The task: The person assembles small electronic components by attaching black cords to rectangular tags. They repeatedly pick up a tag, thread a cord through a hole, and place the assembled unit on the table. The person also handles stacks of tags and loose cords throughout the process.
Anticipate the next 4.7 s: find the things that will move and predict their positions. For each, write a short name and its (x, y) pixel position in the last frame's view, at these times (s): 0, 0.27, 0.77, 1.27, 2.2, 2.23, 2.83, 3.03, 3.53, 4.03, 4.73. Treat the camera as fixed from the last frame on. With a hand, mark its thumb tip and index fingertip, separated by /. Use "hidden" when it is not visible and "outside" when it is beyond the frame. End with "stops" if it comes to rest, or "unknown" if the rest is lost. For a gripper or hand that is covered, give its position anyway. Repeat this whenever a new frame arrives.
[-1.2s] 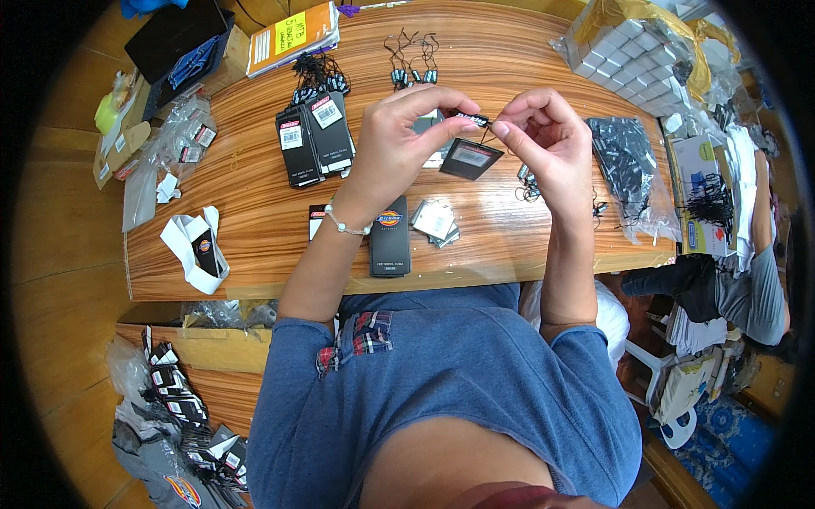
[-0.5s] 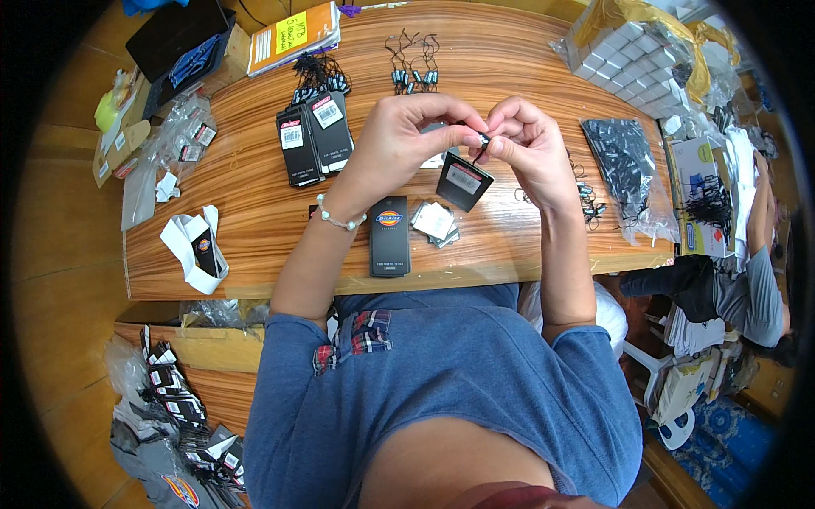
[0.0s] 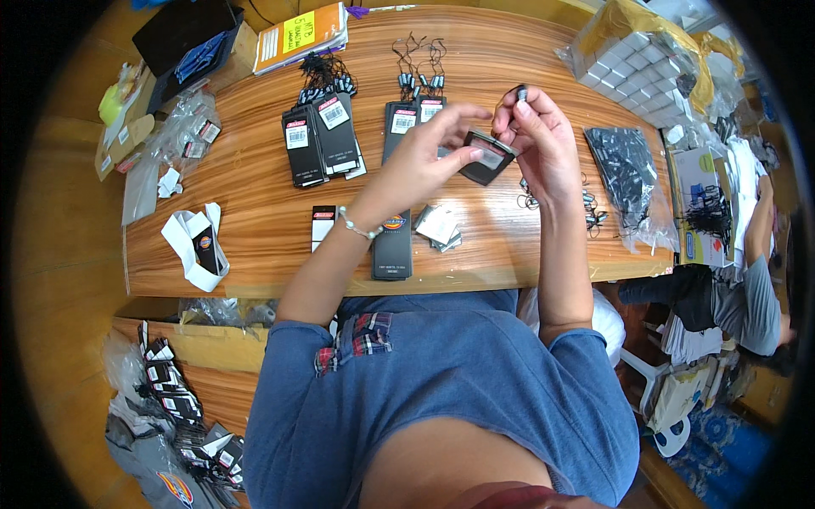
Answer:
black hang tag set with cord: (484, 159) (457, 156) (403, 134) stops
black Dickies logo tag: (392, 242) (392, 242) (392, 242) (392, 242) (388, 231) (387, 230) (453, 224) (455, 218) (465, 219) (495, 214) (516, 235)
small white barcode tag: (438, 224) (438, 224) (438, 224) (438, 224) (443, 215) (443, 214) (451, 219) (450, 215) (463, 216) (495, 212) (520, 236)
black cord with plastic seal: hidden hidden hidden hidden hidden hidden hidden hidden (585, 174) (617, 164) (556, 155)
left hand: (482, 152)/(487, 116) (459, 141)/(465, 115) (399, 117)/(389, 93) (416, 152)/(400, 116) (385, 225)/(380, 189) (386, 225)/(381, 191) (431, 214)/(431, 184) (431, 210)/(430, 182) (445, 211)/(444, 184) (481, 207)/(483, 187) (517, 221)/(523, 210)
right hand: (520, 103)/(507, 97) (527, 57)/(511, 54) (419, 7)/(413, 12) (411, 16)/(409, 18) (451, 218)/(447, 196) (451, 216)/(449, 196) (463, 204)/(474, 194) (564, 174)/(564, 169) (588, 174)/(590, 169) (617, 167)/(618, 161) (577, 149)/(573, 135)

